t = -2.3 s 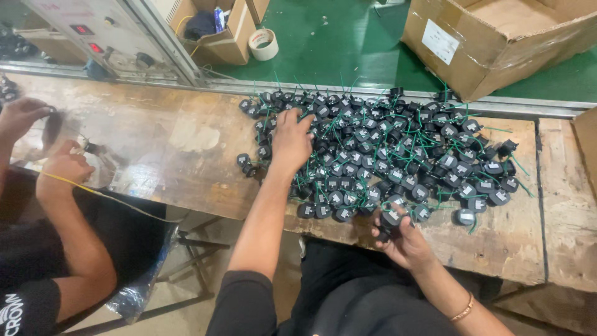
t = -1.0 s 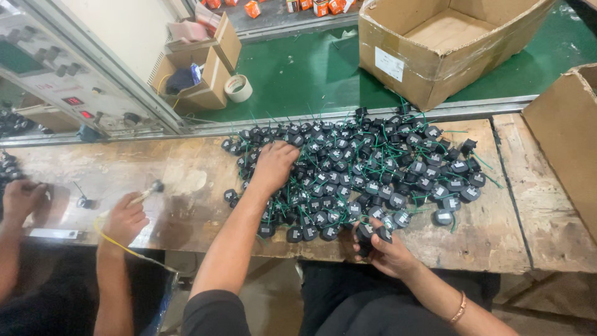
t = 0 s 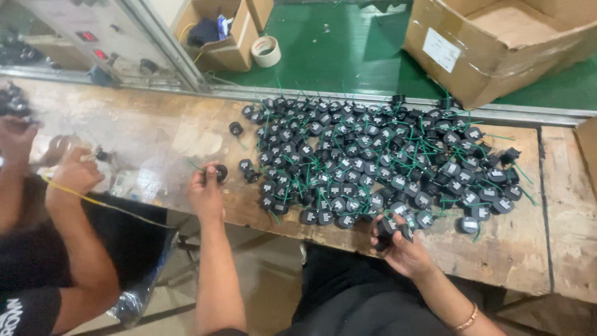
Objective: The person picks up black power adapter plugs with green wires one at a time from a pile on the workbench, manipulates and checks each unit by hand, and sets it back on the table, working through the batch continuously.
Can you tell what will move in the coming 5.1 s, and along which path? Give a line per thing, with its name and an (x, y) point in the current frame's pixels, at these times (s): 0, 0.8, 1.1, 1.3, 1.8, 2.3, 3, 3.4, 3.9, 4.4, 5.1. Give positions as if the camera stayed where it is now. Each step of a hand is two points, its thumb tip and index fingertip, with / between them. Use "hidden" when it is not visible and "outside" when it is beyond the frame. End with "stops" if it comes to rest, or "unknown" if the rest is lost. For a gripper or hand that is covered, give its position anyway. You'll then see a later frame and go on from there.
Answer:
black adapter plug with green wire: (217, 173) (235, 193) (235, 195) (241, 196) (227, 194) (218, 199) (227, 197) (223, 199) (225, 200) (224, 200) (212, 204)
left hand: (211, 160)/(215, 157) (251, 192)/(249, 181) (262, 194)/(258, 182) (264, 196)/(258, 183) (237, 191)/(232, 184) (218, 187)/(219, 182) (224, 185)/(214, 180) (215, 187)/(210, 181) (220, 193)/(214, 184) (236, 198)/(207, 187) (225, 197)/(190, 201)
right hand: (399, 234)/(381, 216) (412, 229)/(394, 213) (413, 229)/(395, 212) (413, 228)/(395, 211) (408, 231)/(391, 214) (403, 231)/(386, 215) (401, 234)/(383, 217) (401, 233)/(384, 216) (406, 231)/(389, 215) stops

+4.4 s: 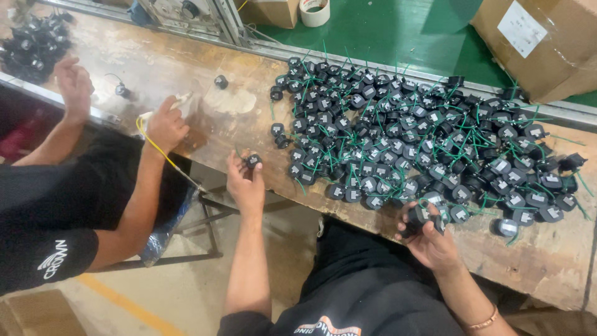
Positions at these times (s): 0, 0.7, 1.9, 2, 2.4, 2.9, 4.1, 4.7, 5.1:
bunch of black adapter plugs: (422, 219) (422, 218) (418, 220) (419, 220) (407, 218) (407, 223) hidden hidden hidden
black adapter plug with green wire: (253, 161) (241, 164) (222, 152) (222, 152) (222, 152) hidden hidden hidden hidden
black adapter plug with green wire: hidden hidden (293, 174) (293, 171) (373, 224) (387, 225) hidden hidden hidden
black adapter plug with green wire: (307, 177) (307, 177) (307, 177) (307, 177) (307, 177) (307, 177) (275, 184) (390, 230) (384, 241)
left hand: (260, 162)/(233, 147) (249, 160)/(215, 159) (293, 186)/(299, 178) (289, 179)/(290, 171) (364, 209)/(366, 199) (373, 230)/(373, 222) (276, 184)/(276, 172) (378, 240)/(381, 232) (372, 243)/(375, 234)
right hand: (432, 225)/(416, 206) (433, 225)/(417, 205) (429, 227)/(412, 206) (428, 226)/(412, 206) (414, 231)/(403, 201) (391, 237)/(397, 209) outside (372, 244)/(376, 234) (367, 254)/(371, 238)

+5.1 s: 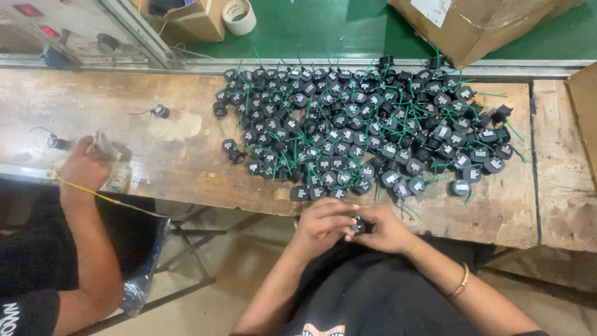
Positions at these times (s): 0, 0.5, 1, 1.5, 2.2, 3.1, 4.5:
black adapter plug with green wire: (358, 226) (368, 220) (364, 215) hidden hidden hidden hidden
black adapter plug with green wire: (298, 193) (300, 192) (328, 214) hidden hidden hidden hidden
bunch of black adapter plugs: hidden hidden hidden (356, 224) (357, 225) (360, 225) (369, 226)
left hand: (351, 230)/(350, 221) (308, 199)/(300, 196) (322, 214)/(319, 206) (354, 224)/(340, 221) (346, 218)/(338, 216) (352, 216)/(352, 209) (352, 221)/(343, 214)
right hand: (349, 240)/(350, 225) (350, 229)/(353, 215) (352, 230)/(348, 200) (349, 230)/(347, 212) stops

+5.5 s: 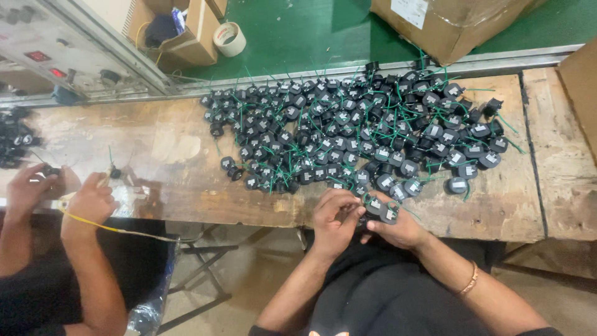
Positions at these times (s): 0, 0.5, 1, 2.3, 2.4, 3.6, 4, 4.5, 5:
bunch of black adapter plugs: (377, 212) (377, 215) (384, 203) (382, 206) (379, 208) (375, 211) (376, 210) outside hidden
left hand: (362, 208)/(357, 201) (355, 218)/(344, 214) (323, 175)/(327, 167) (339, 204)/(331, 193) (332, 200)/(323, 196) (361, 211)/(358, 208) (339, 210)/(331, 202) (329, 190)/(315, 171) (326, 204)/(321, 196)
right hand: (369, 225)/(360, 198) (366, 230)/(362, 211) (387, 210)/(377, 189) (386, 215)/(377, 186) (382, 217)/(373, 186) (357, 229)/(360, 192) (365, 231)/(366, 195) (596, 167)/outside (532, 164)/(561, 125)

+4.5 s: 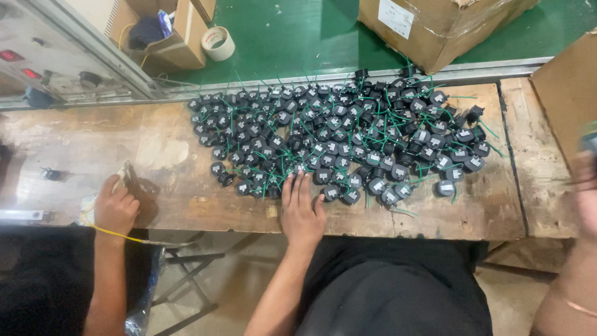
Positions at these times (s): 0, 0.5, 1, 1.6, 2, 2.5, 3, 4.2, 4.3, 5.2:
black adapter plug with green wire: hidden (319, 208) (360, 224) (371, 221) (369, 218) hidden hidden hidden hidden hidden
black adapter plug with green wire: (330, 193) (330, 193) (330, 193) (332, 192) (312, 199) hidden hidden hidden hidden hidden
bunch of black adapter plugs: hidden hidden hidden hidden hidden (365, 214) (372, 211) (362, 222) (360, 222) (372, 229)
left hand: (320, 195)/(307, 176) (317, 209)/(313, 202) (355, 216)/(360, 208) (344, 204)/(341, 193) (314, 191)/(315, 186) (356, 226)/(352, 218) (334, 190)/(336, 183) (349, 211)/(351, 207) (345, 228)/(347, 219) (326, 183)/(332, 176)
right hand: (571, 170)/outside (513, 167)/(538, 131) (349, 235)/(345, 217) (357, 231)/(357, 219) (358, 229)/(353, 203) (357, 226)/(356, 207) (359, 223)/(361, 204) (354, 235)/(351, 213) (355, 236)/(351, 214) (353, 244)/(356, 229)

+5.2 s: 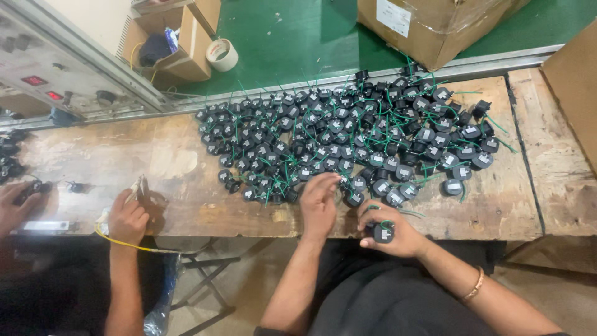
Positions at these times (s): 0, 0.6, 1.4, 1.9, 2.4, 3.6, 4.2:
bunch of black adapter plugs: (381, 231) (381, 221) (390, 209) (390, 203) (387, 207) (386, 194) (382, 206)
black adapter plug with green wire: hidden hidden (331, 200) (343, 193) hidden hidden hidden
black adapter plug with green wire: hidden (352, 190) (352, 190) (352, 190) (352, 190) (339, 212) (353, 220)
left hand: (333, 186)/(338, 178) (359, 204)/(359, 203) (352, 194)/(342, 193) (345, 195)/(339, 189) (364, 211)/(365, 207) (339, 191)/(333, 183) (365, 210)/(349, 211)
right hand: (361, 246)/(364, 231) (365, 234)/(363, 199) (383, 221)/(371, 200) (389, 211)/(377, 187) (382, 213)/(376, 194) (390, 204)/(380, 178) (370, 219)/(371, 195)

